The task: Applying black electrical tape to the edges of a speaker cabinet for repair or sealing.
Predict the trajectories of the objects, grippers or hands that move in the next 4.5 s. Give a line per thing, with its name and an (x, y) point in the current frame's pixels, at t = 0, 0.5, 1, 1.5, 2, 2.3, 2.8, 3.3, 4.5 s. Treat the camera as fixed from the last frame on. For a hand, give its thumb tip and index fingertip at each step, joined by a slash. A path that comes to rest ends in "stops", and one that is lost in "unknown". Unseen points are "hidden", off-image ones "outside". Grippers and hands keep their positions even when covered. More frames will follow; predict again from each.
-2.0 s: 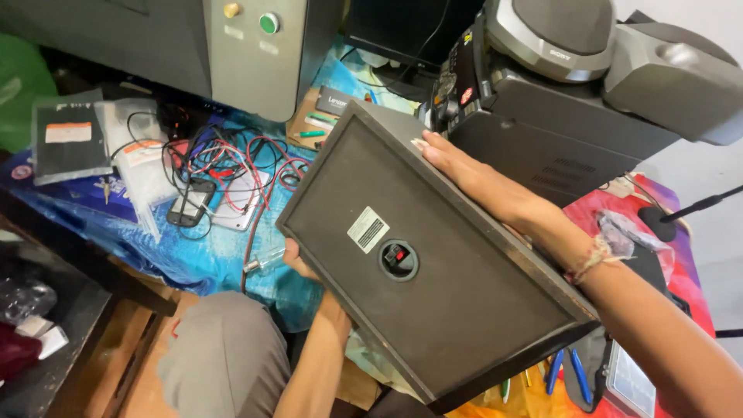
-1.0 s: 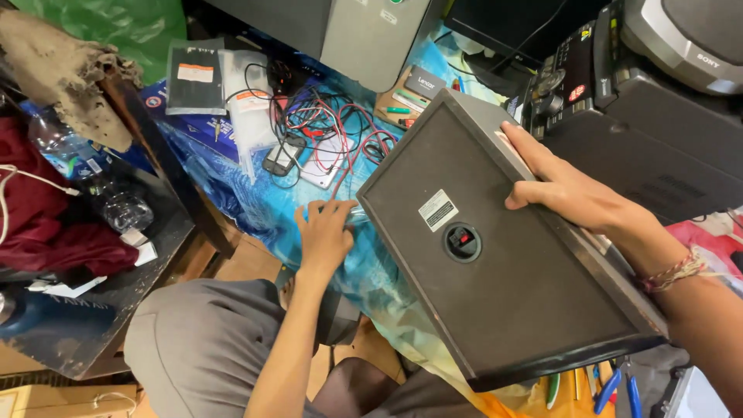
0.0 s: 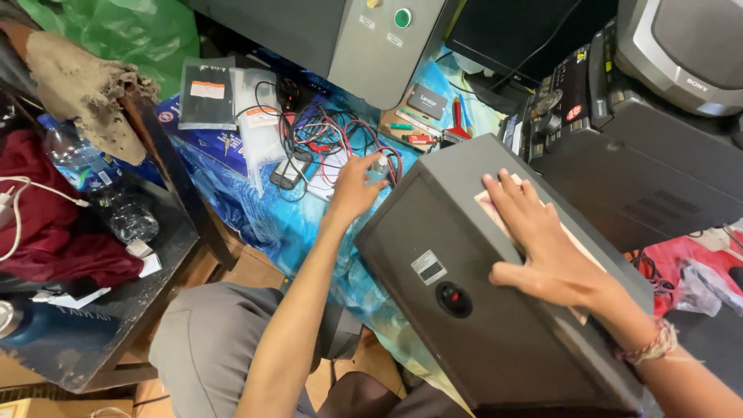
dark grey speaker cabinet: (499, 279) (498, 284) (495, 278) (493, 256) (490, 250) (476, 242) (468, 240) stops
yellow and grey microfiber cloth: (666, 380) (666, 380) (666, 380) (666, 380) (666, 380) (666, 380) (666, 380) (666, 380) (730, 366)
left hand: (385, 186)/(382, 159) (352, 200)/(332, 184) (413, 275)/(365, 249) (414, 266)/(376, 236) (439, 263)/(390, 218) (584, 238)/(581, 192) (569, 287)/(572, 205) (566, 285)/(551, 211) (585, 292)/(563, 217)
right hand: (490, 282)/(484, 180) (461, 299)/(462, 197) (465, 292)/(465, 189) (464, 270)/(462, 174) (455, 244)/(461, 182) (480, 248)/(480, 199) (549, 259)/(545, 238) (670, 359)/(668, 340) (730, 323)/outside

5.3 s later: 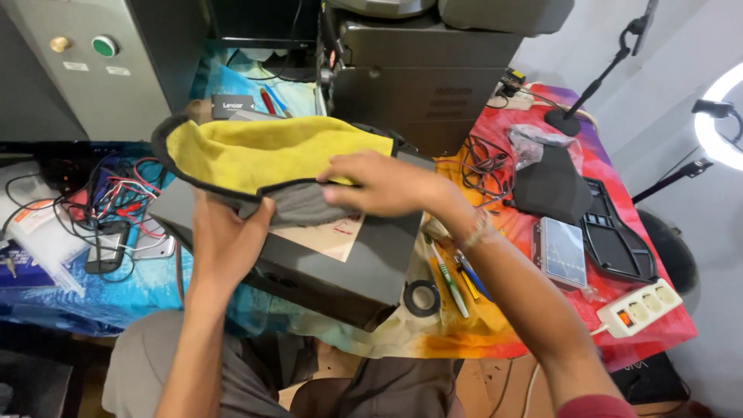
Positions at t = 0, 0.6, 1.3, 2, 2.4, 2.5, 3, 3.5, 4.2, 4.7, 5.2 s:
dark grey speaker cabinet: (296, 238) (296, 238) (296, 238) (296, 238) (296, 238) (296, 238) (296, 238) (296, 238) (301, 211) (316, 194) (322, 193)
yellow and grey microfiber cloth: (273, 163) (303, 204) (301, 181) (295, 200) (291, 198) (298, 192) (305, 184) (305, 184) (305, 184) (305, 184) (316, 173)
metal tweezers: hidden hidden hidden (408, 161) (439, 173) (449, 182) (502, 245) stops
left hand: (264, 198)/(228, 145) (309, 203)/(316, 174) (403, 192)/(394, 140) (406, 136)/(397, 148) (412, 139)/(409, 139) (432, 146)/(431, 141) (470, 244)/(474, 240) (472, 314)/(489, 306) (177, 184)/(178, 171) (219, 209)/(193, 197) (226, 200)/(213, 179)
right hand: (323, 191)/(315, 168) (416, 220)/(352, 228) (442, 153)/(433, 132) (425, 156)/(424, 147) (465, 177)/(468, 163) (475, 188)/(479, 174) (522, 256)/(522, 238) (464, 291)/(461, 282) (421, 207)/(439, 178) (416, 177)/(406, 131) (383, 202)/(374, 169)

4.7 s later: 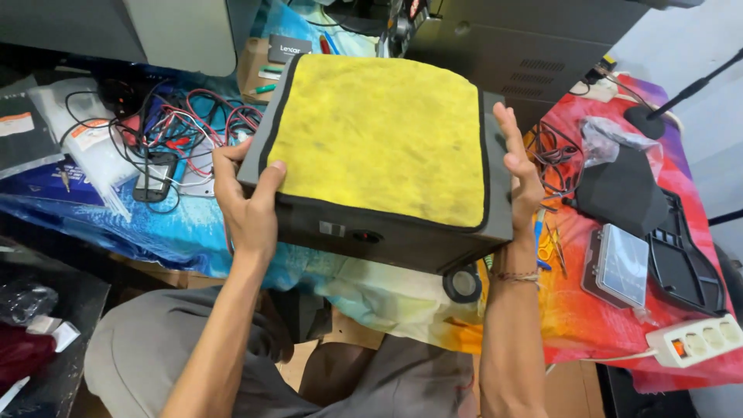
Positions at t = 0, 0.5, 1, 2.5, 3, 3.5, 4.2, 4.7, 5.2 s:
roll of black electrical tape: (462, 284) (462, 284) (462, 284) (484, 291) (453, 316) (422, 328) (428, 338) (436, 338) (447, 339)
left hand: (280, 163)/(255, 145) (289, 153)/(279, 129) (327, 174)/(330, 171) (465, 300)/(462, 276) (433, 311)/(435, 307) (399, 315)/(401, 320) (404, 330)/(409, 324) (410, 331)/(413, 314) (415, 334)/(408, 305)
right hand: (503, 160)/(497, 106) (456, 182)/(450, 144) (488, 167)/(483, 128) (498, 306)/(494, 297) (482, 334)/(468, 324) (439, 342)/(432, 333) (446, 352)/(438, 343) (453, 352)/(445, 345) (449, 373)/(457, 358)

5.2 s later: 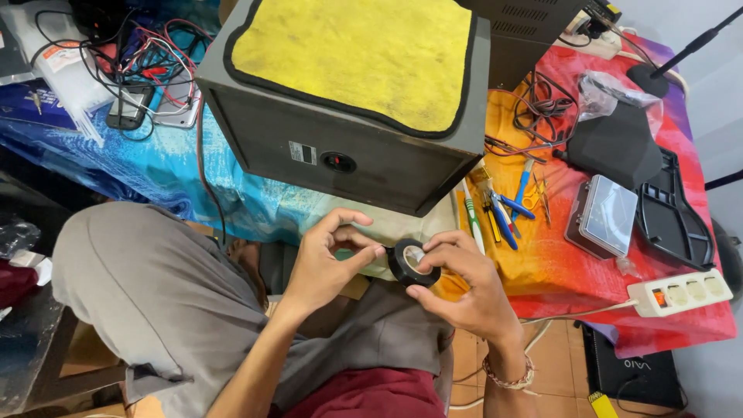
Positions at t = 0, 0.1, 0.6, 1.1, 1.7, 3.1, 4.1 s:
left hand: (379, 252)/(372, 223) (381, 250)/(370, 223) (361, 219)/(354, 219) (384, 233)/(395, 239) (340, 226)/(331, 206) (344, 227)/(342, 215) (343, 221)/(338, 212)
right hand: (409, 287)/(418, 272) (410, 288)/(425, 276) (462, 257)/(469, 278) (434, 260)/(437, 283) (433, 247)/(438, 272) (421, 242)/(429, 261) (339, 278)/(334, 272)

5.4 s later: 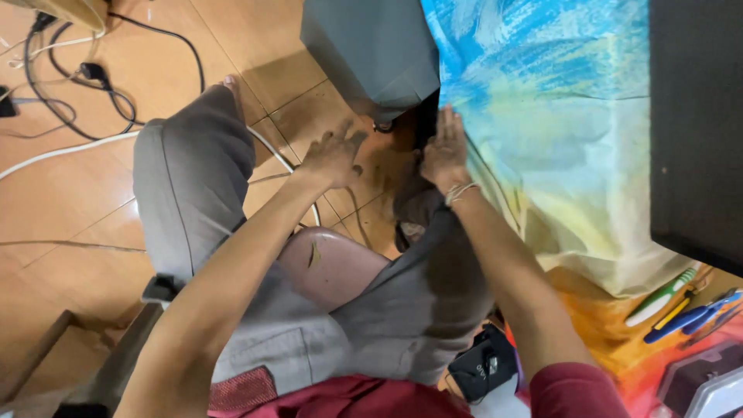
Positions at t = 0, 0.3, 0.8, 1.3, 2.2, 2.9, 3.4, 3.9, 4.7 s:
roll of black electrical tape: (382, 123) (382, 123) (382, 123) (384, 126) hidden (606, 234) outside outside outside
blue-grey plastic box: (371, 56) (355, 45) (353, 25) (345, 1) (345, 1) (345, 1) (345, 1) (345, 1) hidden
left hand: (361, 167)/(366, 134) (371, 126)/(377, 76) (343, 61)/(350, 0) (362, 134)/(362, 102) (351, 133)/(355, 123) (614, 231)/(620, 213) outside outside outside
right hand: (424, 153)/(437, 132) (383, 140)/(413, 115) (391, 130)/(395, 94) (378, 143)/(382, 131) (364, 126)/(367, 129) (550, 252)/(606, 254) outside outside outside

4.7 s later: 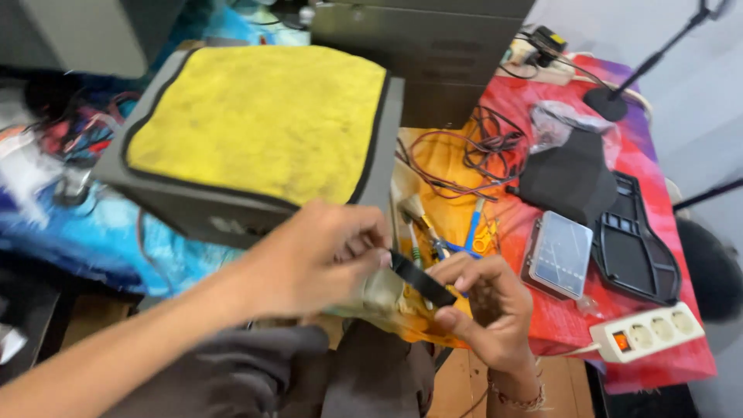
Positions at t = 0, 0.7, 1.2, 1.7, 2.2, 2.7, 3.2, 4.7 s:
roll of black electrical tape: (425, 281) (489, 316) (467, 300) (426, 285) (415, 297) stops
blue-handled cutters: (449, 250) (449, 250) (449, 250) (449, 250) (450, 258) (473, 260) (486, 297) (466, 312)
left hand: (384, 259)/(377, 268) (463, 266)/(454, 270) (454, 300)/(476, 266) (438, 288)/(427, 250) (425, 300)/(429, 276) (428, 305)/(437, 272) (427, 297)/(444, 264) (427, 302)/(446, 270)
right hand: (441, 308)/(461, 291) (519, 340)/(529, 321) (484, 303)/(470, 275) (484, 292)/(485, 282) (450, 271)/(459, 261) (468, 266)/(477, 254) (474, 293)/(468, 274) (456, 307)/(449, 290)

